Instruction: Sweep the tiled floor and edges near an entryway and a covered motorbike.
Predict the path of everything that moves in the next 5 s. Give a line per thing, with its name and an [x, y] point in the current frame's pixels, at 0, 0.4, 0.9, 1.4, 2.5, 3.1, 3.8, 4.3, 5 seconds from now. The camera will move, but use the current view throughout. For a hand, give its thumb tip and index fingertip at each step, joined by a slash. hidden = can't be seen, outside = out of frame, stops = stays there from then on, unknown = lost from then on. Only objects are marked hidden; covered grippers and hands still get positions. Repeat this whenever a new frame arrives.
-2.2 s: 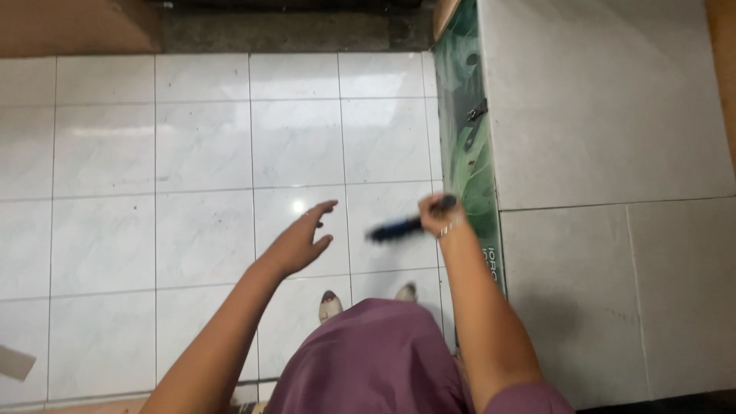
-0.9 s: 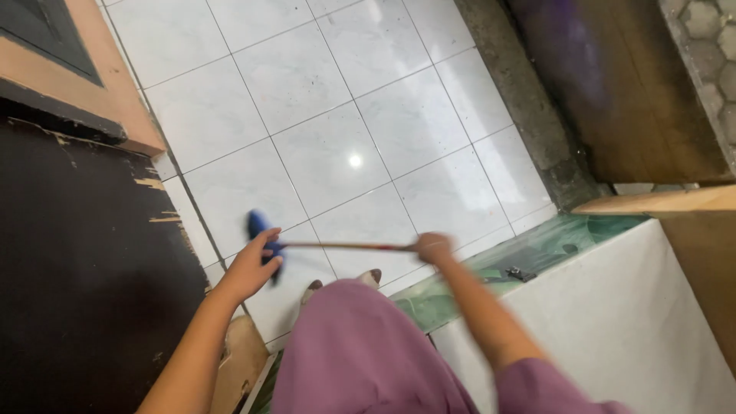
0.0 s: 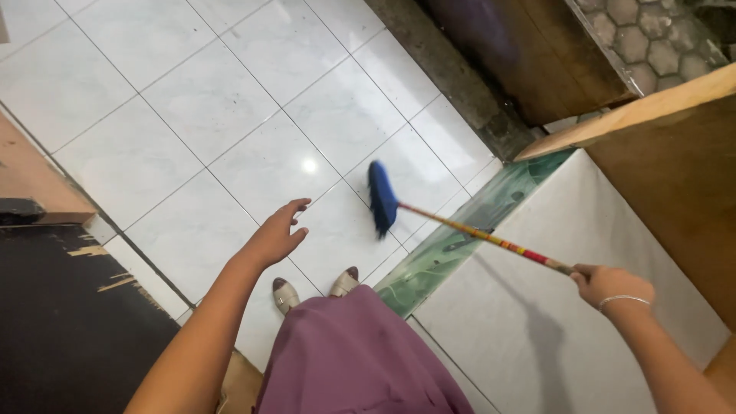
blue broom with red and yellow handle: [466, 229] [528, 182] [379, 166] [210, 186] outside outside outside outside [124, 18]
left hand: [306, 232]/[307, 201] [296, 230]/[297, 198] [280, 221]/[273, 197] [208, 217]/[199, 193] [252, 37]/[241, 10] [100, 104]/[79, 81] [113, 29]/[100, 6] [98, 4]/outside outside
right hand: [576, 273]/[579, 268] [594, 218]/[599, 225] [485, 210]/[483, 206] [289, 181]/[293, 180] outside [99, 69]/[117, 69] outside outside [207, 3]/[214, 6]

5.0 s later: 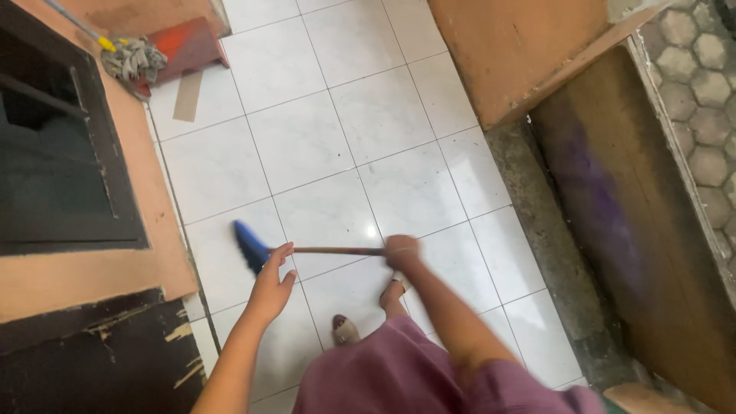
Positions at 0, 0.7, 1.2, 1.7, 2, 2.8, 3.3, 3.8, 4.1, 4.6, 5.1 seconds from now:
blue broom with red and yellow handle: [319, 250] [580, 183] [558, 137] [269, 56] [293, 88] [428, 97] [275, 11] [489, 104] [520, 76] outside [471, 14]
left hand: [297, 274]/[293, 245] [365, 184]/[364, 159] [330, 134]/[332, 109] [248, 68]/[250, 47] [252, 48]/[258, 28] [298, 39]/[309, 22] [270, 39]/[276, 17] outside [417, 3]/outside outside outside
right hand: [392, 258]/[396, 257] [661, 211]/[676, 210] [611, 153]/[621, 161] [336, 73]/[342, 82] [355, 107]/[363, 115] [475, 131]/[490, 149] [325, 46]/[330, 52] [567, 134]/[584, 150] [572, 113]/[579, 142] outside [501, 52]/[498, 72]

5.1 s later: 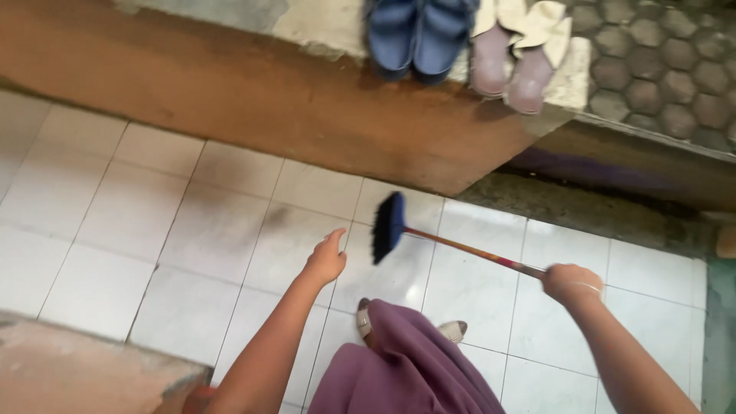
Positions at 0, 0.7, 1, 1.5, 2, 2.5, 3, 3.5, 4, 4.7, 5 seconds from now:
blue broom with red and yellow handle: [458, 246] [395, 206] [446, 216] [548, 248] [555, 241] [541, 245] [607, 237] [607, 221] [624, 232] [502, 289] [627, 252]
left hand: [343, 254]/[342, 229] [377, 237]/[379, 215] [398, 223]/[399, 200] [593, 114]/[616, 102] [584, 107]/[595, 91] [584, 104]/[596, 98] [591, 104]/[603, 98] [592, 105]/[600, 100] [590, 104]/[594, 103] stops
right hand: [540, 273]/[550, 283] [458, 257]/[461, 264] [506, 254]/[512, 264] [603, 320]/[598, 319] [567, 272]/[565, 267] [584, 294]/[563, 288] [625, 269]/[617, 264] [605, 270]/[608, 262] [614, 264]/[619, 259] [525, 334]/[518, 323] [639, 282]/[630, 277]

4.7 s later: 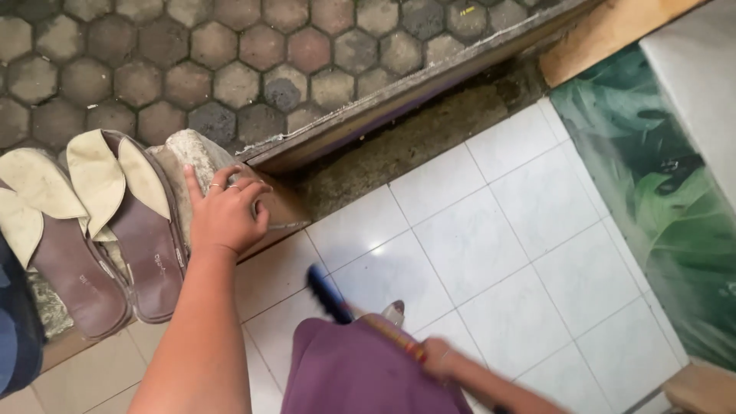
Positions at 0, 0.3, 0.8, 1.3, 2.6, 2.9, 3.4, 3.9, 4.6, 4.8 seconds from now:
blue broom with red and yellow handle: [382, 329] [450, 227] [525, 218] [572, 286] [635, 91] [681, 116] [595, 66] [597, 149] [594, 126] [630, 188]
left hand: [259, 205]/[266, 191] [257, 198]/[264, 186] [257, 200]/[263, 183] [309, 126]/[292, 106] [517, 53]/[515, 35] [539, 43]/[538, 27] [497, 39]/[496, 27] [495, 26]/[498, 16] [506, 19]/[505, 11] [531, 16]/[534, 8]
right hand: [423, 362]/[413, 351] [474, 258]/[467, 250] [533, 283]/[541, 268] [574, 281]/[582, 283] [652, 137]/[636, 133] [683, 161]/[673, 158] [603, 116]/[605, 119] [560, 163]/[553, 168] [579, 174]/[572, 176] [598, 210]/[588, 217]

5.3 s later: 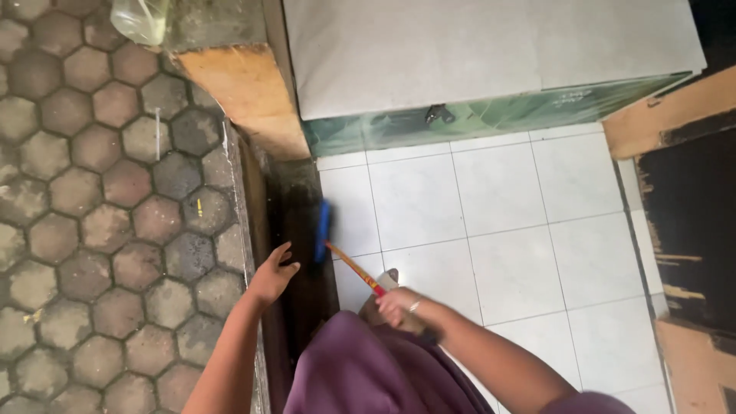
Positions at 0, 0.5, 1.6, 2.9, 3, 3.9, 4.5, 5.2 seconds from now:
blue broom with red and yellow handle: [359, 270] [468, 210] [508, 151] [601, 133] [605, 143] [644, 187] outside outside
left hand: [298, 265]/[288, 242] [319, 181]/[307, 149] [437, 100]/[445, 77] [718, 35]/[725, 40] [735, 18]/outside outside outside outside
right hand: [381, 312]/[381, 314] [488, 256]/[488, 257] [512, 194]/[503, 194] [573, 161]/[570, 159] [581, 169]/[580, 164] [618, 189]/[613, 190] [726, 241]/[713, 237] [735, 274]/[719, 267]

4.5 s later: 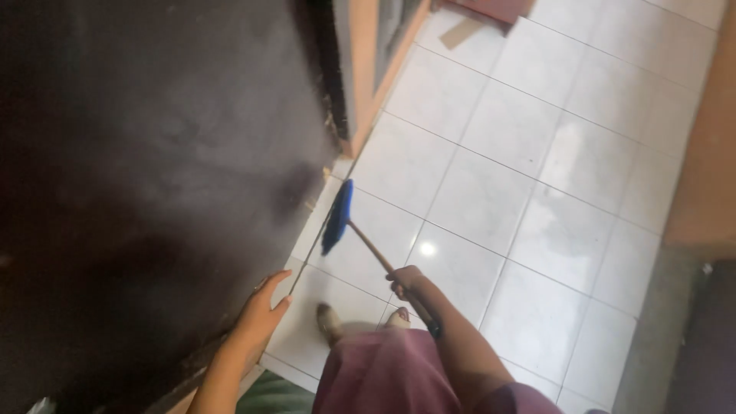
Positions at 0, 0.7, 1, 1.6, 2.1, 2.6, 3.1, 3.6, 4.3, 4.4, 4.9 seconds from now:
blue broom with red and yellow handle: [370, 247] [391, 209] [466, 204] [477, 152] [540, 114] [488, 80] [517, 53] outside [497, 40] [487, 21] [508, 7]
brown cardboard strip: [460, 32] [460, 32] [460, 32] [460, 32] [460, 32] [460, 32] [460, 32] outside outside outside hidden
left hand: [290, 297]/[290, 270] [319, 96]/[332, 76] [379, 58]/[398, 42] outside outside outside outside outside outside outside outside
right hand: [387, 275]/[389, 282] [401, 241]/[403, 253] [451, 235]/[453, 242] [475, 200]/[473, 194] [538, 145]/[534, 153] [490, 116]/[487, 117] [548, 100]/[548, 98] [506, 9]/[507, 14] [515, 86]/[517, 88] [493, 69]/[498, 66] [509, 46]/[510, 53]

